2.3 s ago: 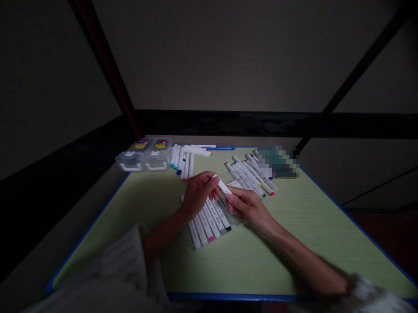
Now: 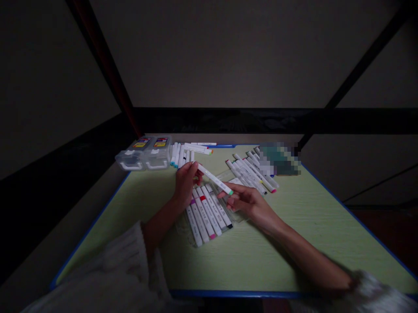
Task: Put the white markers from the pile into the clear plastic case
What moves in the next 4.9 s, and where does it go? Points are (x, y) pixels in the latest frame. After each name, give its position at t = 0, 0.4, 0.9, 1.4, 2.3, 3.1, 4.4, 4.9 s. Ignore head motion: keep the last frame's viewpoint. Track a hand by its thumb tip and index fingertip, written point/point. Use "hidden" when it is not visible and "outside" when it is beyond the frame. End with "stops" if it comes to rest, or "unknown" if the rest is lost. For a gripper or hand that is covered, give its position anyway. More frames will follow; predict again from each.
white marker with green end: (215, 179) (213, 178) (214, 181) (216, 185) (220, 193) (222, 195) (224, 198) (224, 199)
left hand: (200, 163)/(201, 168) (201, 162)/(203, 168) (203, 166)/(198, 164) (206, 168)/(199, 167) (210, 173)/(208, 177) (206, 180)/(212, 181) (209, 184)/(214, 183) (212, 184)/(214, 185)
right hand: (225, 201)/(216, 185) (227, 196)/(218, 187) (225, 199)/(220, 189) (228, 204)/(230, 206) (230, 216)/(236, 214) (236, 216)/(232, 200) (235, 219)/(224, 198) (235, 219)/(223, 199)

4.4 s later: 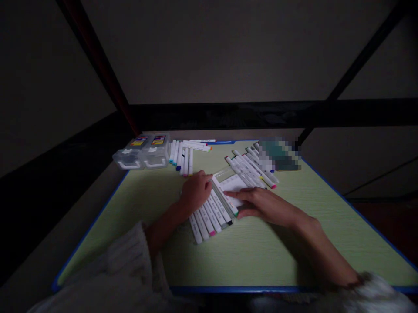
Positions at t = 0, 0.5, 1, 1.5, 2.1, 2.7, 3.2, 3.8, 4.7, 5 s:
right hand: (235, 216)/(224, 195) (236, 217)/(223, 197) (236, 216)/(223, 201) (236, 216)/(229, 211) (236, 215)/(230, 214) (241, 224)/(228, 209) (240, 225)/(231, 212) (241, 224)/(230, 210) (233, 219)/(223, 205) (233, 219)/(222, 204)

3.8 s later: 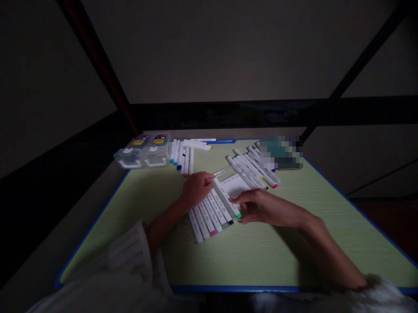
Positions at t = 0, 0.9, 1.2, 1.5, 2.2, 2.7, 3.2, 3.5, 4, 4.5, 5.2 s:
white marker with dark blue end: (184, 160) (184, 160) (184, 160) (184, 160) (184, 160) (183, 161) (179, 156) (179, 155) (181, 154) (187, 150) (192, 150)
left hand: (211, 183)/(215, 179) (207, 180)/(211, 177) (205, 179)/(210, 177) (192, 170)/(196, 170) (182, 166)/(176, 170) (183, 165)/(176, 170) (180, 165)/(176, 169) (179, 165)/(176, 169) (180, 163)/(176, 166) (184, 161)/(180, 166) (189, 161)/(186, 167)
right hand: (242, 224)/(231, 210) (234, 219)/(224, 205) (234, 219)/(223, 203) stops

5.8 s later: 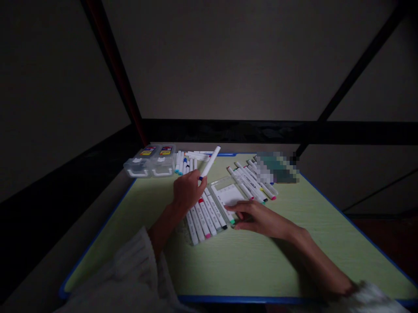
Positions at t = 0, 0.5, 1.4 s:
white marker with dark blue end: (210, 163) (218, 169) (240, 180)
left hand: (202, 178)/(199, 181) (211, 184)/(205, 188) (227, 199)/(221, 204)
right hand: (234, 228)/(223, 211) (231, 222)/(225, 214) (237, 191)/(232, 194)

